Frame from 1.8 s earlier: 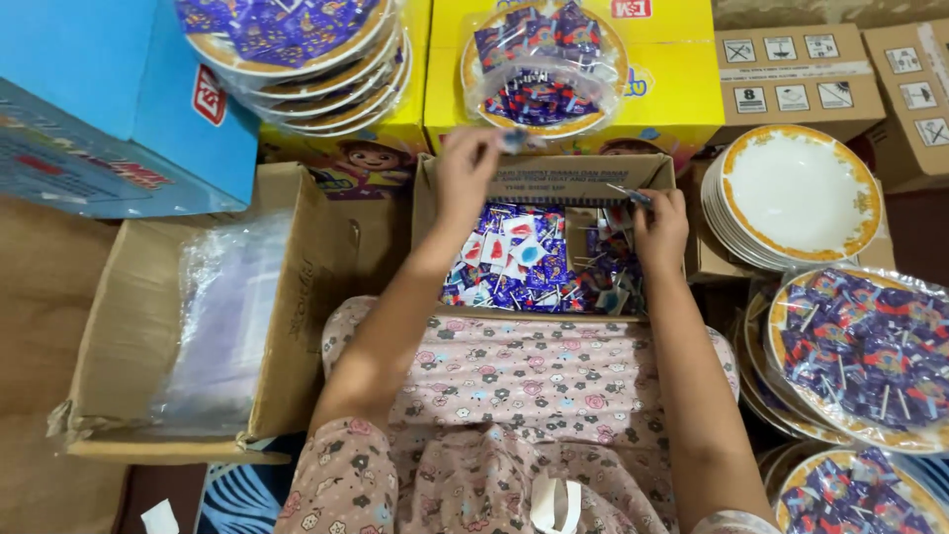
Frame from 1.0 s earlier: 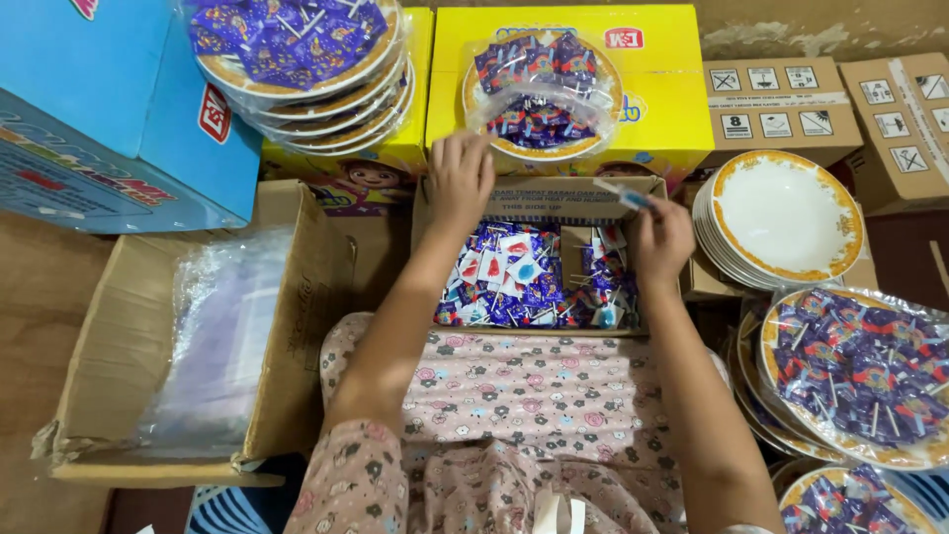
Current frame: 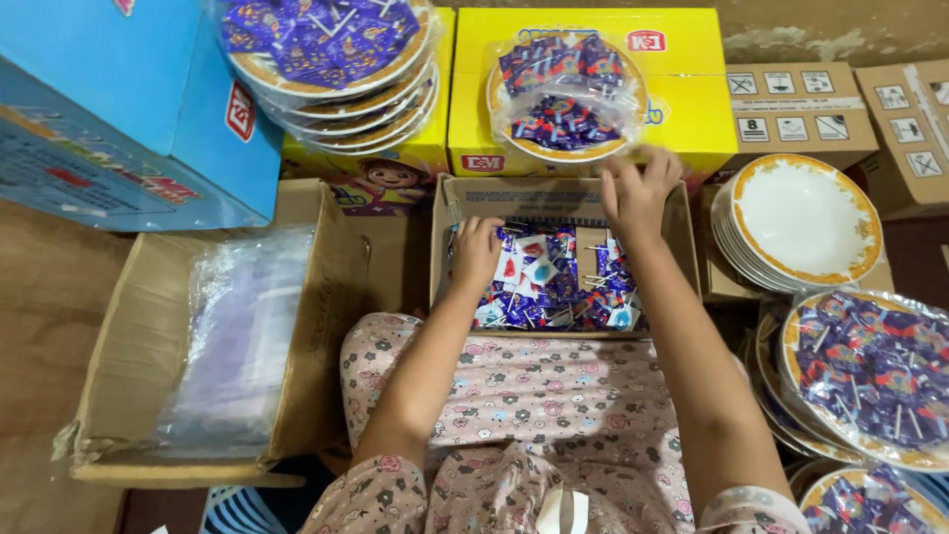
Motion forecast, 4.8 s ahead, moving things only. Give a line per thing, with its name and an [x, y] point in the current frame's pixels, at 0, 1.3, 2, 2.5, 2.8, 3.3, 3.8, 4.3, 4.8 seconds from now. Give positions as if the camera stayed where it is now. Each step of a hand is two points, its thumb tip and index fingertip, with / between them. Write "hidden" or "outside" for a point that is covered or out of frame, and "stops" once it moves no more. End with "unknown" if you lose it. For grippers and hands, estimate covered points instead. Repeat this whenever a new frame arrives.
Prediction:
wrapped lollipop: hidden [553, 289] [608, 182] [556, 117] hidden hidden hidden hidden hidden
wrapped lollipop: hidden hidden [508, 263] [515, 257] [518, 259] [566, 133] [576, 115] hidden hidden
left hand: [493, 237]/[501, 226] [479, 286]/[476, 277] [498, 271]/[502, 257] [508, 257]/[513, 247] [515, 263]/[522, 249] [561, 144]/[573, 132] [564, 123]/[583, 113] [548, 269]/[561, 269] [586, 277]/[579, 257]
right hand: [604, 170]/[610, 162] [567, 303]/[547, 275] [609, 185]/[615, 177] [560, 115]/[557, 111] [599, 127]/[584, 110] [629, 249]/[627, 242] [622, 256]/[623, 253] [613, 313]/[616, 313] [595, 271]/[590, 265]

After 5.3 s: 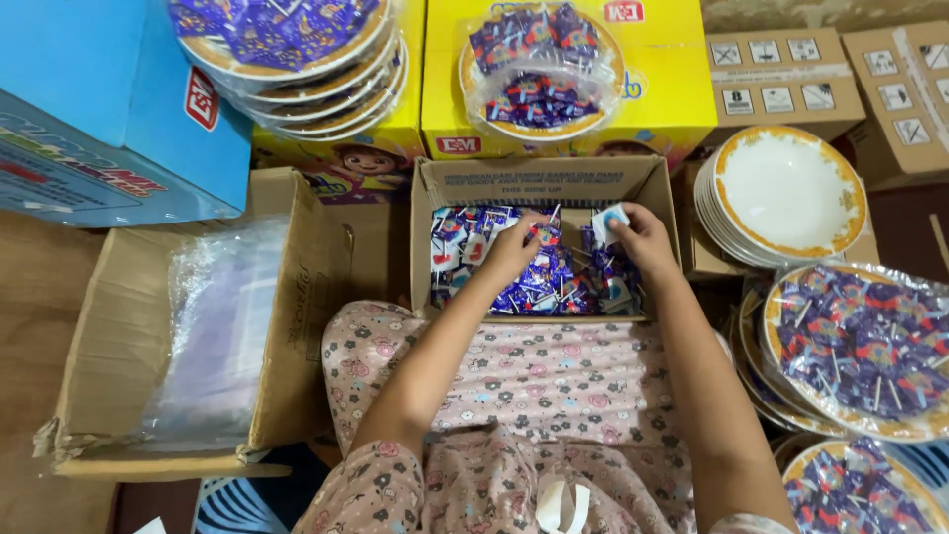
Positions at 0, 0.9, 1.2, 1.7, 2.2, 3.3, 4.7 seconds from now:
wrapped lollipop: [609, 223] [609, 219] [602, 217] [545, 99] hidden hidden hidden
wrapped lollipop: [544, 231] [489, 105] hidden hidden hidden hidden hidden
left hand: [539, 246]/[548, 224] [492, 117]/[487, 107] [492, 110]/[489, 108] [476, 198]/[478, 194] [487, 243]/[485, 234] [479, 283]/[479, 279] [524, 108]/[532, 106]
right hand: [606, 221]/[611, 206] [607, 221]/[618, 208] [614, 217]/[618, 198] [550, 94]/[547, 87] [617, 141]/[607, 140] [587, 266]/[593, 263] [600, 122]/[590, 108]

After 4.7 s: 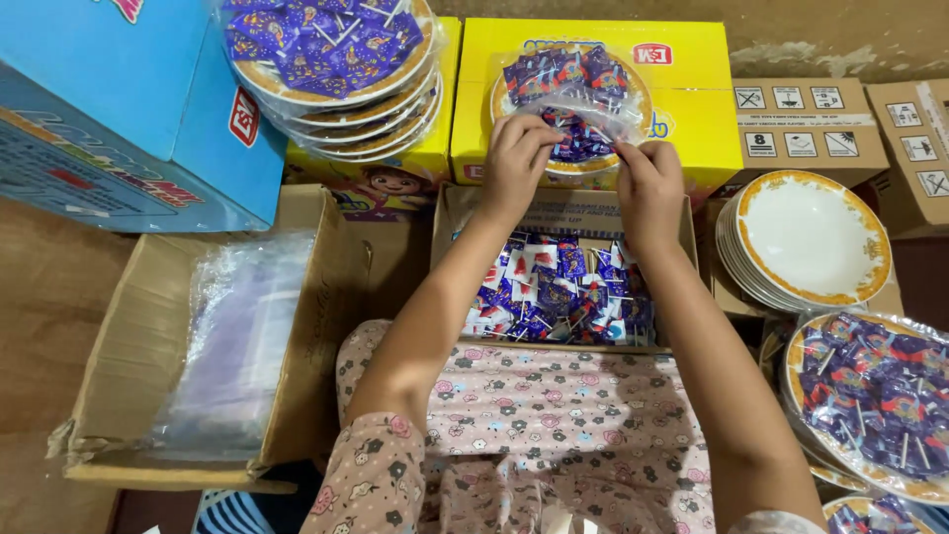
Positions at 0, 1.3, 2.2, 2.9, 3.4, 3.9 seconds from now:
clear plastic bag: [569, 104] [567, 104] [565, 108] [568, 115] [566, 118] [565, 123]
left hand: [552, 140]/[561, 138] [494, 142]/[499, 116] [508, 176]/[499, 174] [500, 166]/[499, 164] [520, 212]/[510, 217] [523, 234]/[540, 231]
right hand: [626, 157]/[617, 144] [584, 165]/[592, 160] [554, 164]/[556, 154] [551, 161]/[554, 158] [553, 163]/[550, 161] [569, 170]/[562, 160]

